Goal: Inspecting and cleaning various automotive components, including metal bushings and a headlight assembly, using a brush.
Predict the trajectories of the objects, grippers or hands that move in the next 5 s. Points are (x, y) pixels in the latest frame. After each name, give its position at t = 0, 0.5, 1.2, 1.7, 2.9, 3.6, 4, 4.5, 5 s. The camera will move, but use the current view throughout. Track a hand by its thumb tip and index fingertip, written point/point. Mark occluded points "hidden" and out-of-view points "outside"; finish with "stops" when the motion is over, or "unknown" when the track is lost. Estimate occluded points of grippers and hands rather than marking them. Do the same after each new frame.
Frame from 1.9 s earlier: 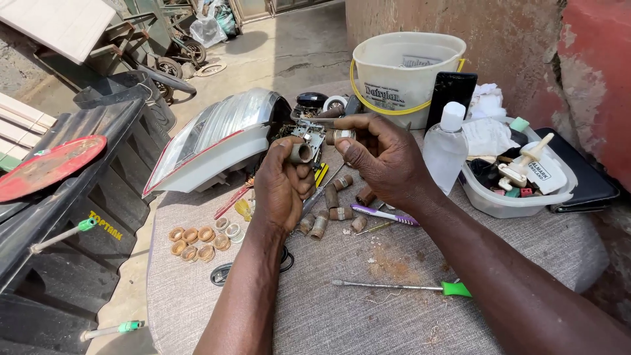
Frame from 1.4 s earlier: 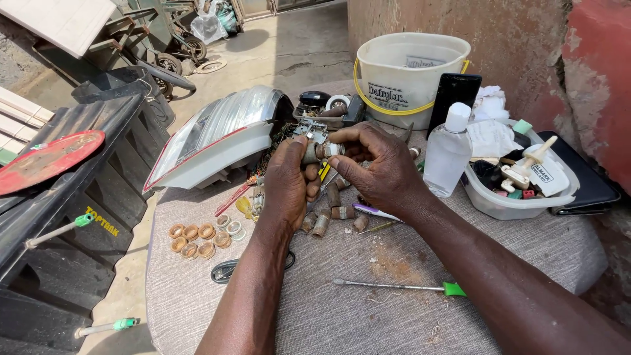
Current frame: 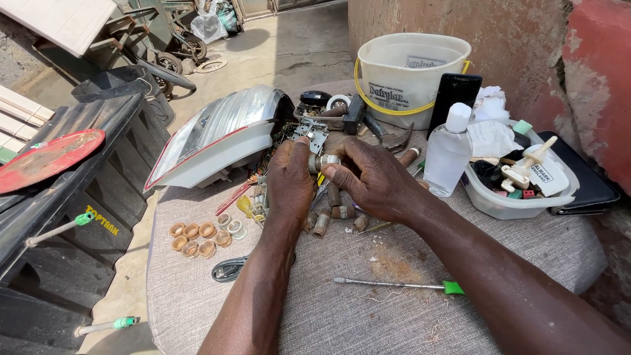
grey metal pipe coupling sleeve: (313, 164) (313, 164) (316, 164) (318, 165) (319, 162) (320, 167) (338, 170) (341, 169) (333, 168)
threaded metal pipe nipple: (328, 163) (329, 162) hidden hidden hidden (346, 169) hidden hidden hidden
left hand: (297, 138)/(307, 160) (296, 138)/(307, 161) (300, 139)/(312, 162) (304, 138)/(309, 164) (302, 137)/(316, 159) (331, 143)/(323, 166) (320, 142)/(322, 167) stops
right hand: (327, 156)/(335, 161) (325, 154)/(334, 165) (330, 152)/(338, 169) (332, 146)/(340, 170) (332, 140)/(335, 175) (337, 142)/(353, 183) (345, 136)/(342, 177) (346, 132)/(353, 180) (346, 140)/(338, 172)

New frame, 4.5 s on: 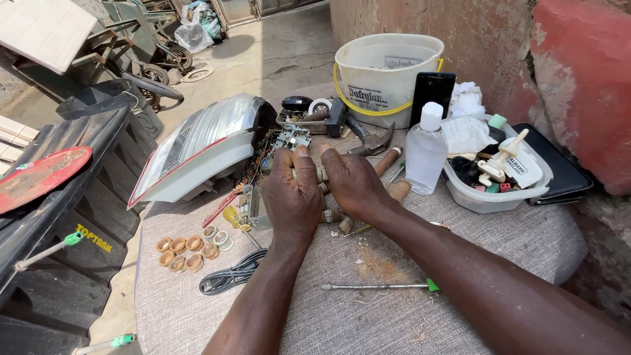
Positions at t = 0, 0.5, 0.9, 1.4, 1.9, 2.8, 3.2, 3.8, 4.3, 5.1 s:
grey metal pipe coupling sleeve: (319, 175) (312, 174) (315, 176) (302, 172) (313, 171) (317, 184) (326, 194) (322, 178) (323, 193) (310, 179)
left hand: (297, 148)/(304, 172) (293, 148)/(303, 175) (297, 148)/(308, 173) (313, 146)/(308, 171) (287, 148)/(322, 185) (312, 164)/(328, 198) (348, 224)/(335, 228) (327, 166)/(316, 184) (343, 204)/(338, 206) (319, 190)/(315, 187)
right hand: (323, 138)/(333, 185) (323, 146)/(318, 178) (324, 141)/(334, 188) (324, 148)/(332, 185) (330, 133)/(339, 179) (322, 144)/(341, 182) (301, 179)/(336, 195) (322, 141)/(345, 186) (309, 160)/(342, 189) (303, 178)/(309, 170)

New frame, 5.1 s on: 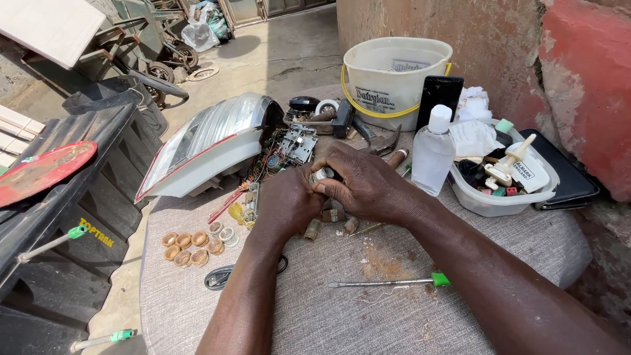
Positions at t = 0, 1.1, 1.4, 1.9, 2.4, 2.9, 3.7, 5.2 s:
left hand: (325, 190)/(320, 186) (325, 185)/(314, 180) (324, 179)/(314, 175) (324, 183)/(316, 177) (327, 185)/(313, 179) (324, 182)/(316, 179) (325, 179)/(321, 171) (323, 188)/(320, 181)
right hand: (310, 176)/(315, 169) (321, 179)/(309, 166) (317, 175)/(313, 166) (320, 177)/(313, 167) (323, 175)/(313, 178) (320, 177)/(310, 177) (311, 175)/(309, 151) (324, 172)/(304, 179)

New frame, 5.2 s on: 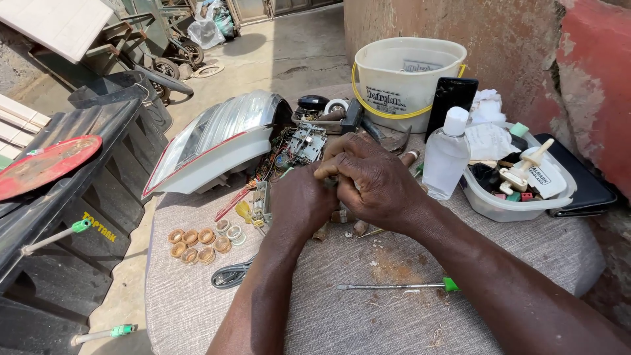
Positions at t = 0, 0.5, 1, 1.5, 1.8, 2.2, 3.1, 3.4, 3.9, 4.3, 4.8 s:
grey metal pipe coupling sleeve: hidden (330, 177) (332, 177) (327, 174) (327, 177) (327, 177) (317, 170) (319, 171) stops
threaded metal pipe nipple: hidden (362, 150) (362, 164) (361, 177) (364, 175) (365, 173) (354, 160) (348, 163) (343, 159) (337, 168) (338, 171)
left hand: (333, 186)/(330, 179) (350, 177)/(334, 185) (348, 173)/(330, 180) (346, 176)/(331, 175) (344, 171)/(335, 159) (341, 173)/(339, 159) (332, 164)/(327, 159) (333, 167)/(328, 158) (330, 171)/(325, 166) (335, 174)/(323, 177) (333, 180)/(325, 180)
right hand: (337, 170)/(318, 176) (364, 147)/(344, 136) (360, 160)/(332, 158) (342, 184)/(325, 168) (341, 185)/(333, 170) (341, 182)/(334, 170) (366, 180)/(337, 159) (357, 180)/(335, 156) (348, 164)/(333, 145) (342, 172)/(327, 158) (337, 175)/(329, 161)

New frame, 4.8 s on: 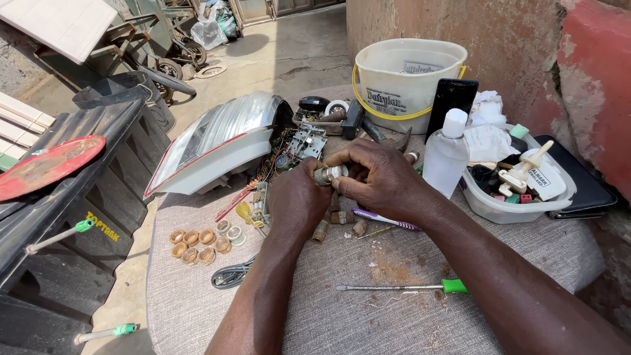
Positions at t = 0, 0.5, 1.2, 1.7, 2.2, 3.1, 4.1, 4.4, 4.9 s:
grey metal pipe coupling sleeve: (320, 177) (321, 177) (328, 176) (324, 174) (328, 164) (331, 164) stops
left hand: (332, 182)/(324, 182) (332, 181)/(323, 181) (335, 183)/(328, 173) (336, 169)/(330, 167) (313, 145)/(325, 158) (321, 144)/(327, 160) (314, 143)/(324, 154) (323, 145)/(330, 159) (321, 144)/(330, 159)
right hand: (335, 177)/(327, 163) (329, 175)/(328, 161) (333, 155)/(355, 184) (337, 153)/(355, 183) (348, 146)/(343, 155) (349, 146)/(340, 179) (345, 148)/(344, 184) (342, 149)/(341, 176) (348, 148)/(348, 192)

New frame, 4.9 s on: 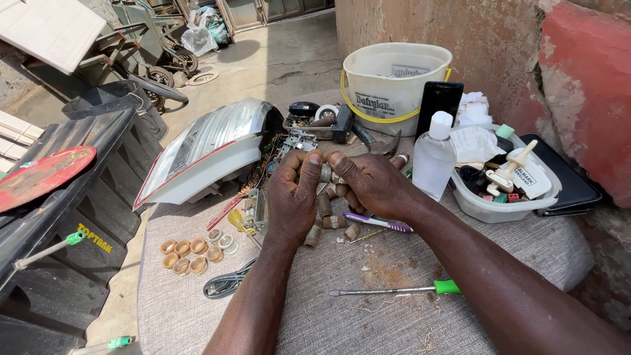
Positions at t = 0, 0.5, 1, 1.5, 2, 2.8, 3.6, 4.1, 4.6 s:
left hand: (311, 149)/(321, 164) (307, 150)/(319, 165) (305, 147)/(317, 160) (304, 147)/(317, 161) (302, 146)/(316, 159) (298, 146)/(313, 158) (304, 148)/(316, 155) (293, 147)/(313, 161) (298, 145)/(312, 159)
right hand: (338, 152)/(340, 196) (336, 151)/(336, 192) (328, 161)/(333, 184) (325, 163)/(328, 184) (325, 163)/(334, 181) (328, 159)/(335, 185) (339, 152)/(329, 186) (325, 157)/(330, 176) (338, 151)/(324, 168)

